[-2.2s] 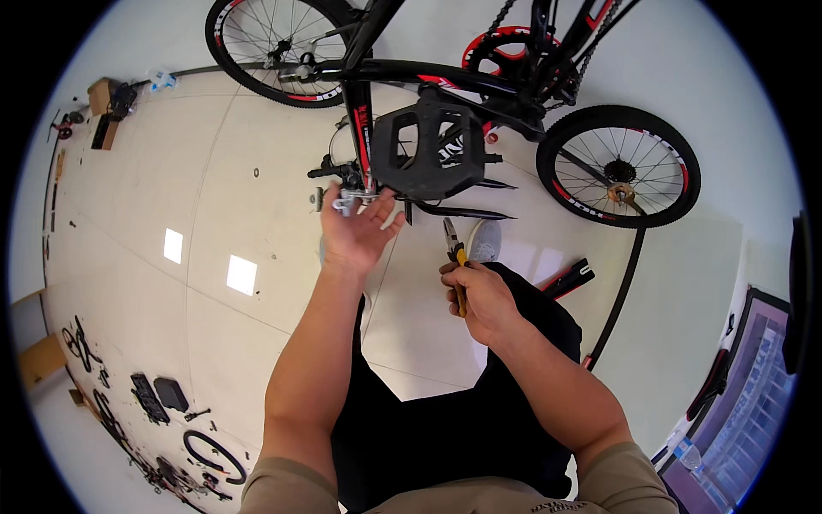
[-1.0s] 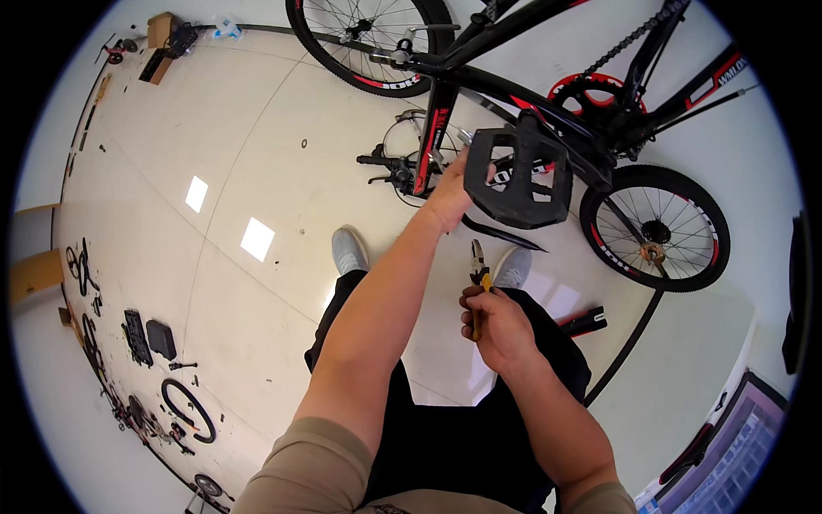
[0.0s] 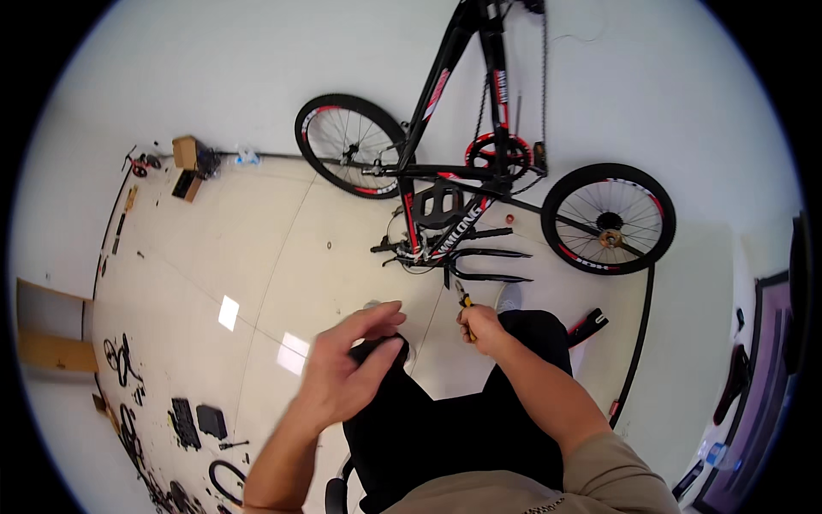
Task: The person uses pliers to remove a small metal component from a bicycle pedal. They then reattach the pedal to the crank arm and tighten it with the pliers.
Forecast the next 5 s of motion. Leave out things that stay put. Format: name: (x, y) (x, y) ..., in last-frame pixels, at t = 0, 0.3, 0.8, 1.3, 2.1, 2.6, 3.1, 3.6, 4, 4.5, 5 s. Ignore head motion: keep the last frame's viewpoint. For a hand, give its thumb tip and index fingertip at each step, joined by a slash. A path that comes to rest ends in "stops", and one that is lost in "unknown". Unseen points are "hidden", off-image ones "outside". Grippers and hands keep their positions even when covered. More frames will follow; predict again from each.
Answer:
yellow-handled pliers: (465, 302) (457, 326) (461, 327) (457, 328) (453, 329) (472, 331) (469, 331) (466, 330) stops
left hand: (394, 347)/(395, 308) outside unknown
right hand: (457, 318)/(458, 319) (447, 341)/(448, 340) (450, 344)/(451, 343) (443, 343)/(445, 343) (452, 346)/(447, 345) (473, 351)/(467, 347) (471, 349)/(465, 347) (463, 345)/(461, 344) stops

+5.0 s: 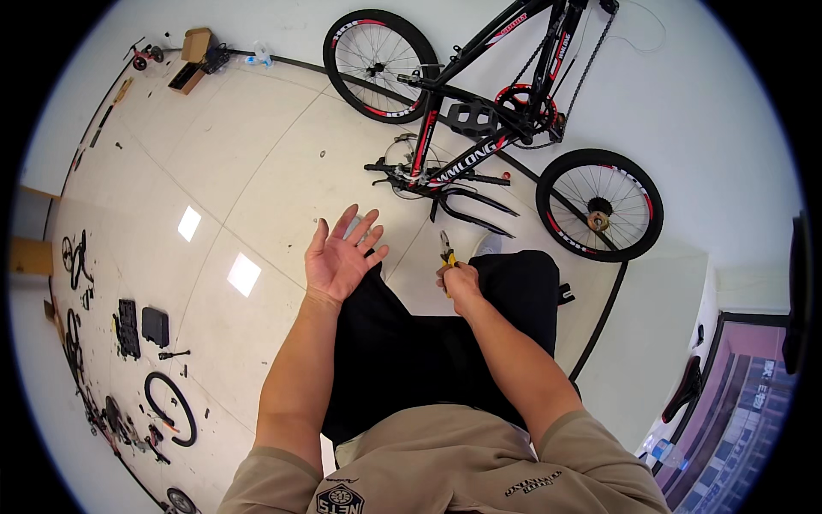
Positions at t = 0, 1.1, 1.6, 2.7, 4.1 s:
yellow-handled pliers: (450, 257) (440, 259) (441, 258) (431, 259) (435, 200)
right hand: (447, 274)/(439, 271) (439, 274)/(433, 274) (435, 272)/(433, 273) (428, 273)/(427, 277) (473, 212)/(467, 216)

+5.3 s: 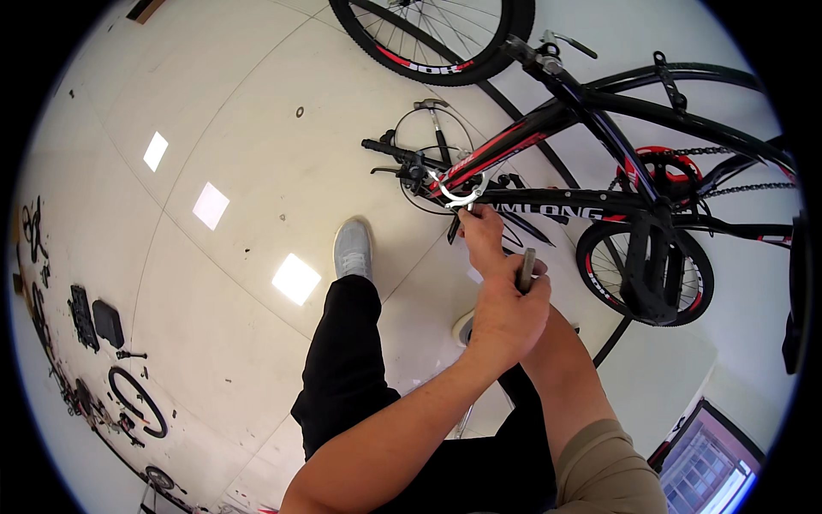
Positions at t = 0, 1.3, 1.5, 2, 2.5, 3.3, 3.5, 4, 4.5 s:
yellow-handled pliers: (525, 276) (466, 290) (468, 289) (464, 286) (467, 277) (475, 286) stops
silver brake caliper: (460, 197) (493, 254) (481, 266) (496, 285) (507, 274) (516, 277) stops
left hand: (540, 281)/(538, 275) (476, 259)/(469, 241) (483, 255)/(479, 243) (485, 262)/(483, 248) (481, 245)/(485, 236) (494, 250)/(492, 246) (493, 247)/(489, 247) stops
right hand: (460, 209)/(463, 209) (510, 280)/(499, 266) (517, 275)/(510, 264) (523, 262)/(519, 250) (515, 256)/(519, 252) (526, 253)/(524, 248) (528, 254)/(523, 250) (529, 257)/(522, 247) (529, 250)/(520, 243)

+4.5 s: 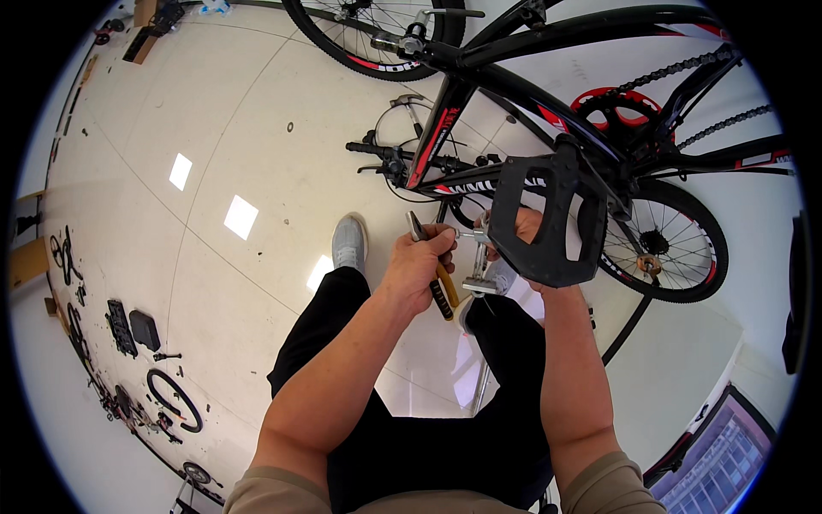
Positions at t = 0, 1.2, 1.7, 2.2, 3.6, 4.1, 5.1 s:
yellow-handled pliers: (434, 267) (433, 272) (416, 276) (404, 292) (421, 264) (426, 261) (428, 259)
silver brake caliper: (482, 256) (469, 264) (438, 273) (392, 271) (438, 259) (467, 234) (490, 231)
left hand: (452, 229)/(452, 233) (446, 229)/(449, 237) (435, 233)/(436, 236) (417, 217)/(424, 218) (428, 216)/(433, 226) (444, 225)/(440, 213) (445, 223)/(448, 220)
right hand: (489, 226)/(484, 221) (480, 244)/(478, 238) (448, 264)/(444, 246) (418, 239)/(427, 230) (452, 235)/(454, 235) (466, 223)/(459, 222) (475, 223)/(469, 221)

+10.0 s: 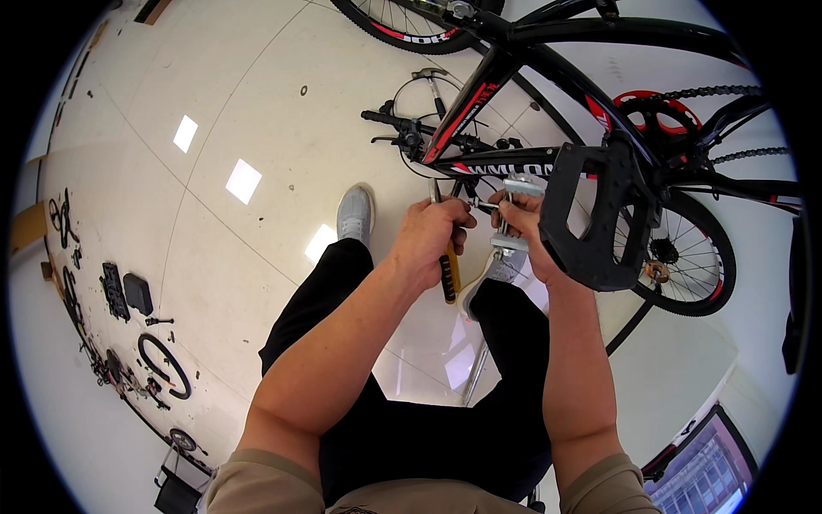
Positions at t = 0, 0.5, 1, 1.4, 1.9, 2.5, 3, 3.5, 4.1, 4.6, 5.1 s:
silver brake caliper: (512, 215) (513, 214) (512, 218) (508, 220) (506, 223) (499, 214) (505, 214) (502, 218) (486, 213) (486, 222) (485, 223)
left hand: (464, 211)/(466, 206) (463, 193)/(465, 206) (468, 197)/(466, 206) (480, 204)/(474, 202) (477, 216)/(472, 200) (471, 214)/(466, 197) (459, 192)/(460, 203) (471, 197)/(463, 204) (459, 198)/(456, 204) stops

